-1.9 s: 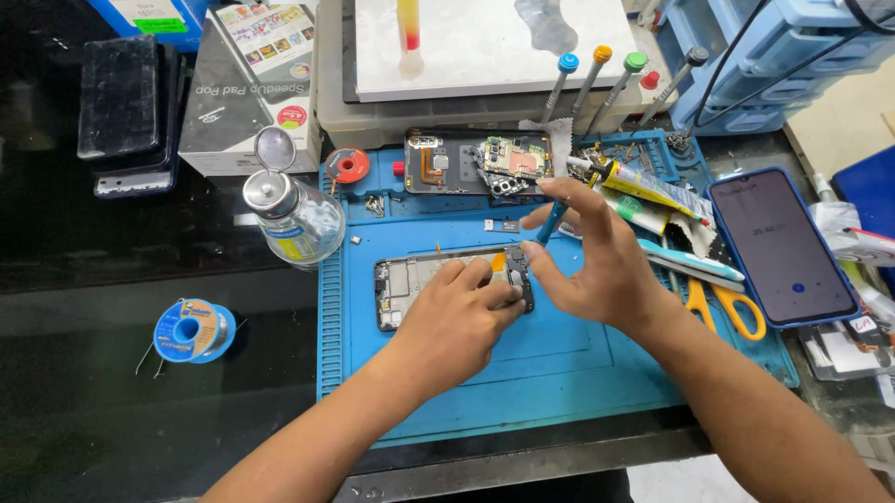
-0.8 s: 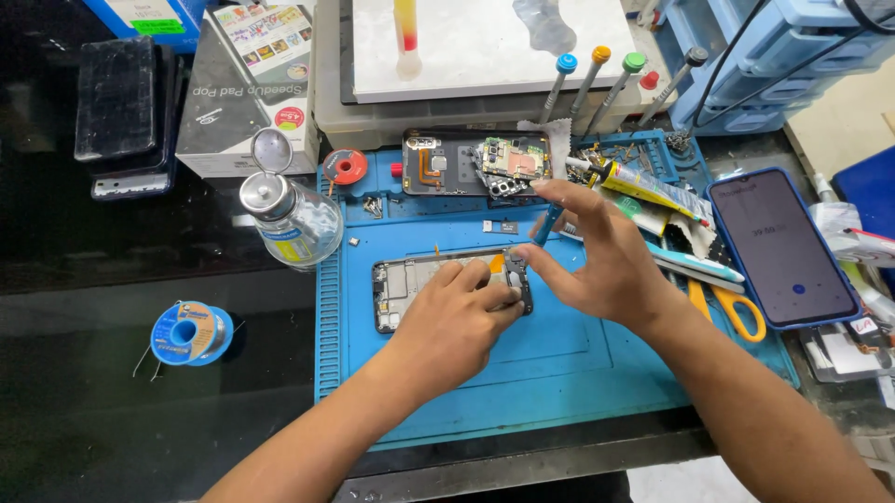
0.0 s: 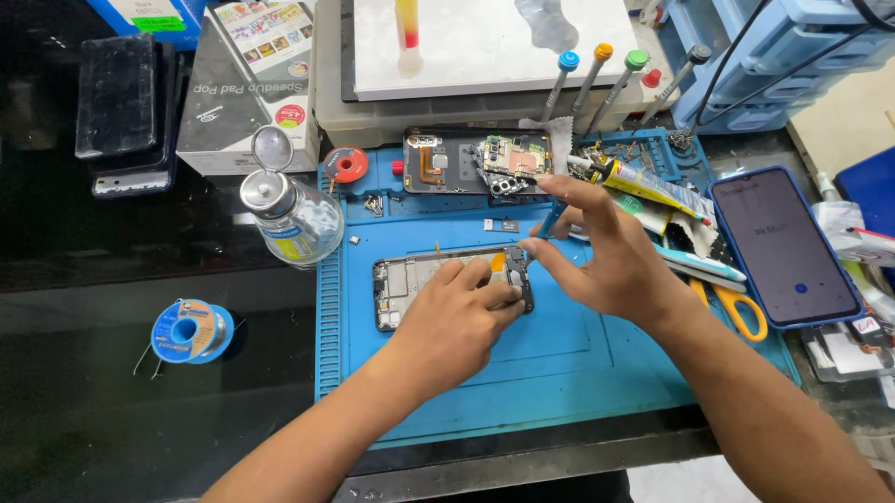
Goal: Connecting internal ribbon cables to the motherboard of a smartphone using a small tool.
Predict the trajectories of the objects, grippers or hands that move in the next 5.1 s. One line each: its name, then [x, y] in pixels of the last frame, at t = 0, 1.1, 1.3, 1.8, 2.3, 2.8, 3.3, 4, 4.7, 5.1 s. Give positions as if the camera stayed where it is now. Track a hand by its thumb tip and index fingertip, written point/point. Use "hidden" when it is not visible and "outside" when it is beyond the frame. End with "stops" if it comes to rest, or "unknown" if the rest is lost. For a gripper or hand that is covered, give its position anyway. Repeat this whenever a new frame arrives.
blue precision screwdriver: [548, 221] [550, 222] [550, 222] [550, 222] [552, 221] [553, 220] [551, 152] [491, 132] [550, 138] [545, 195]
left hand: [500, 310]/[514, 314] [502, 312]/[513, 314] [500, 313]/[513, 315] [501, 312]/[514, 314] [501, 313]/[514, 315] [502, 313]/[513, 315] [489, 313]/[518, 303] [483, 313]/[515, 308] [482, 271]/[487, 253] [478, 251]/[468, 235]
right hand: [531, 245]/[541, 180] [530, 245]/[542, 180] [532, 249]/[545, 182] [529, 247]/[547, 183] [531, 242]/[557, 186] [525, 239]/[556, 183] [520, 176]/[566, 91] [470, 149]/[503, 69] [531, 151]/[583, 88] [533, 212]/[588, 137]

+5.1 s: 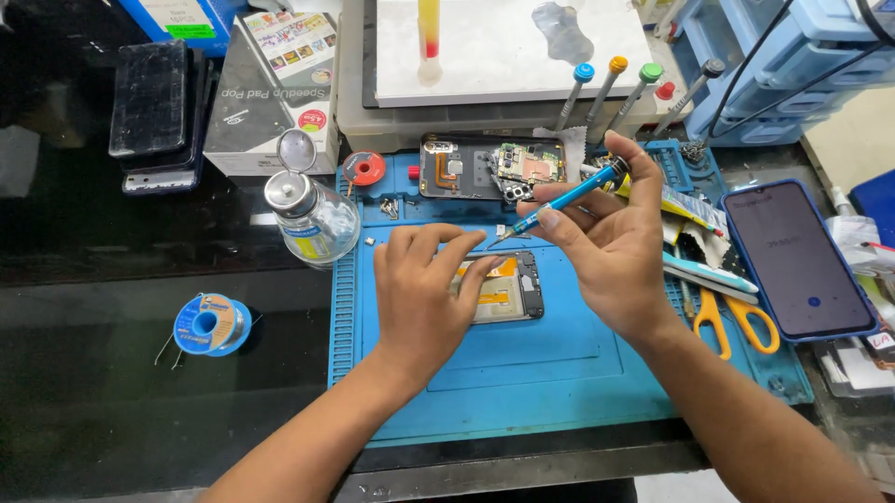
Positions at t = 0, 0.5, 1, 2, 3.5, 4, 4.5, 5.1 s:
blue precision screwdriver: [559, 201] [564, 204] [587, 192] [581, 205] stops
left hand: [492, 255]/[482, 239] [486, 254]/[484, 249] [491, 259]/[490, 258] [494, 265]/[492, 265] stops
right hand: [547, 217]/[603, 146] [542, 223]/[596, 153] [568, 206]/[626, 136] [558, 220]/[615, 144] [568, 227]/[614, 152] [567, 229]/[612, 153] [566, 228]/[610, 150] [565, 229]/[606, 146]

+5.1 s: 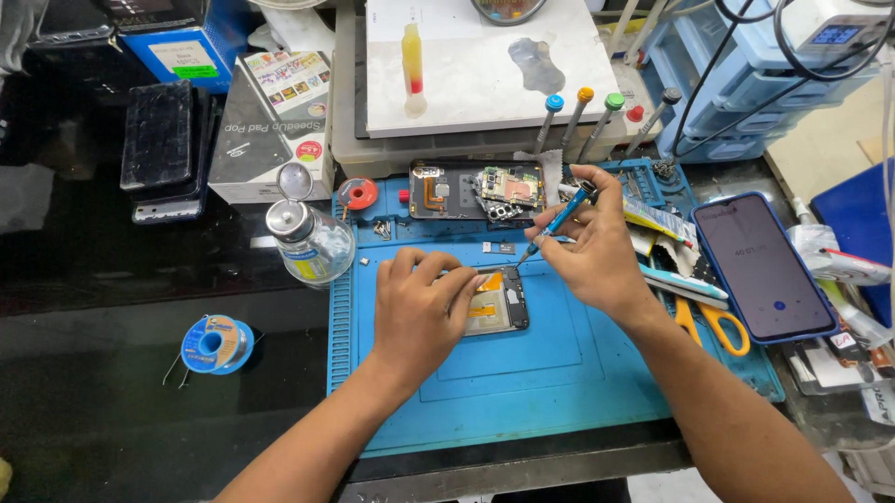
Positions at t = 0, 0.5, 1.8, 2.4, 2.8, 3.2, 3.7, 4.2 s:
blue precision screwdriver: [557, 221] [536, 224] [539, 226] [536, 224] stops
left hand: [476, 275]/[470, 280] [476, 273]/[472, 279] [475, 271]/[471, 276] [475, 271]/[469, 276] [475, 276]/[472, 278] [519, 335]/[510, 335] stops
right hand: [544, 245]/[577, 168] [528, 252]/[536, 180] [518, 247]/[537, 188] [523, 245]/[533, 188] [512, 251]/[520, 186] [521, 245]/[530, 188] [518, 249]/[520, 188] [518, 250]/[518, 188]

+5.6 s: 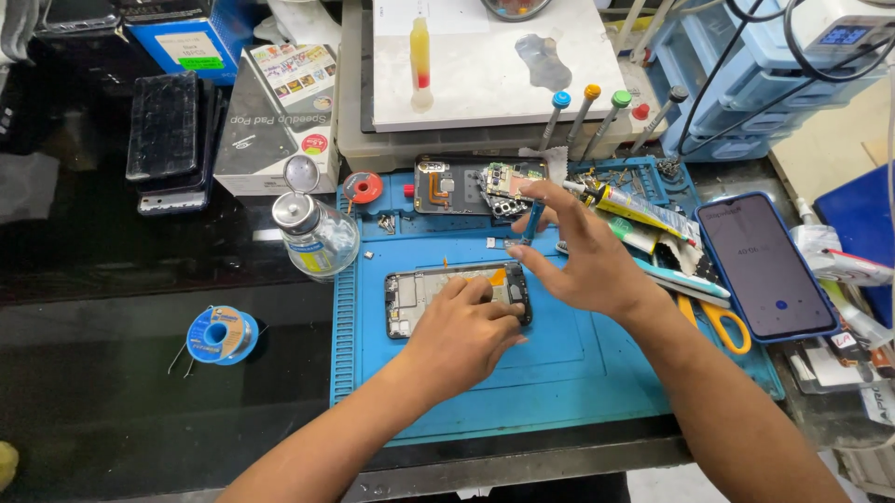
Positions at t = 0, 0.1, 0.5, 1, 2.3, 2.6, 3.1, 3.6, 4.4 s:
blue precision screwdriver: [533, 222] [534, 222] [535, 221] [557, 215] [551, 235] [552, 235] [552, 233] [554, 223] [543, 232]
left hand: [521, 334]/[511, 331] [519, 334]/[512, 330] [520, 334]/[512, 329] [512, 304]/[509, 301] [495, 279]/[492, 276] [494, 280]/[492, 279] [493, 279]/[491, 276] [513, 322]/[506, 319] [512, 323]/[506, 318]
right hand: [518, 246]/[521, 184] [519, 247]/[521, 184] [524, 246]/[531, 185] [536, 235]/[583, 160] [525, 259]/[587, 174] [524, 260]/[583, 178] [526, 255]/[584, 177] [535, 246]/[567, 175] [524, 254]/[545, 192]

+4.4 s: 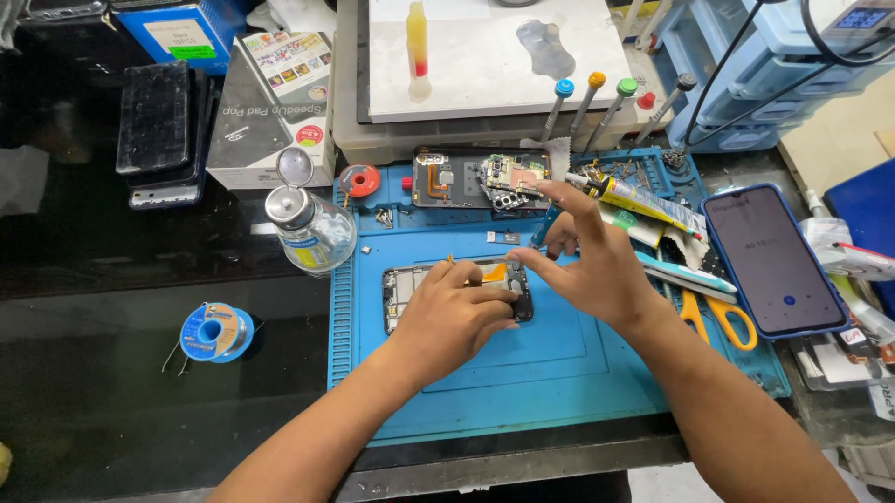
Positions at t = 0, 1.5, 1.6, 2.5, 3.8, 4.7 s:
left hand: [512, 320]/[506, 314] [512, 319]/[506, 315] [512, 320]/[506, 315] [515, 317]/[507, 314] [513, 318]/[507, 312] [489, 282]/[486, 284]
right hand: [524, 249]/[546, 184] [522, 248]/[527, 186] [521, 248]/[534, 187] [523, 255]/[531, 188] stops

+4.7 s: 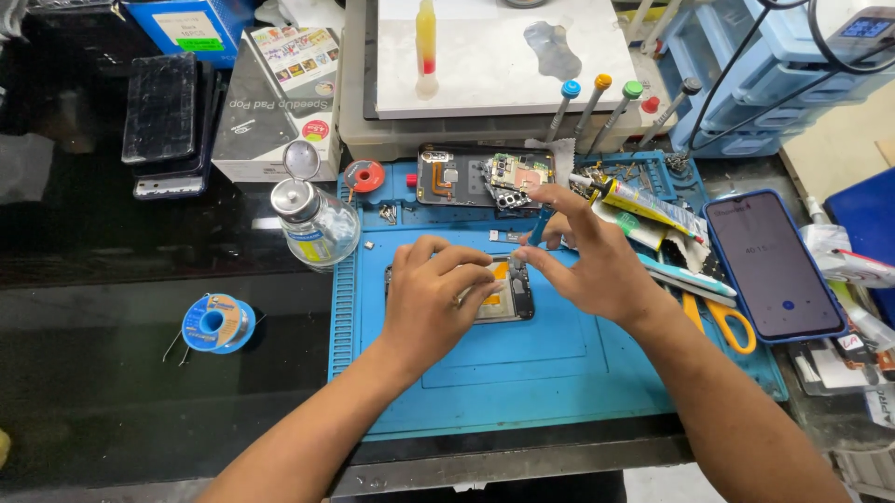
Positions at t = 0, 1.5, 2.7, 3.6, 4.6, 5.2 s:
left hand: [491, 279]/[488, 281] [499, 279]/[489, 280] [487, 325]/[511, 313] [488, 324]/[514, 311] [489, 319]/[514, 312] [490, 312]/[514, 313]
right hand: [521, 253]/[532, 189] [525, 258]/[582, 182] [529, 259]/[551, 194] [517, 260]/[534, 199] stops

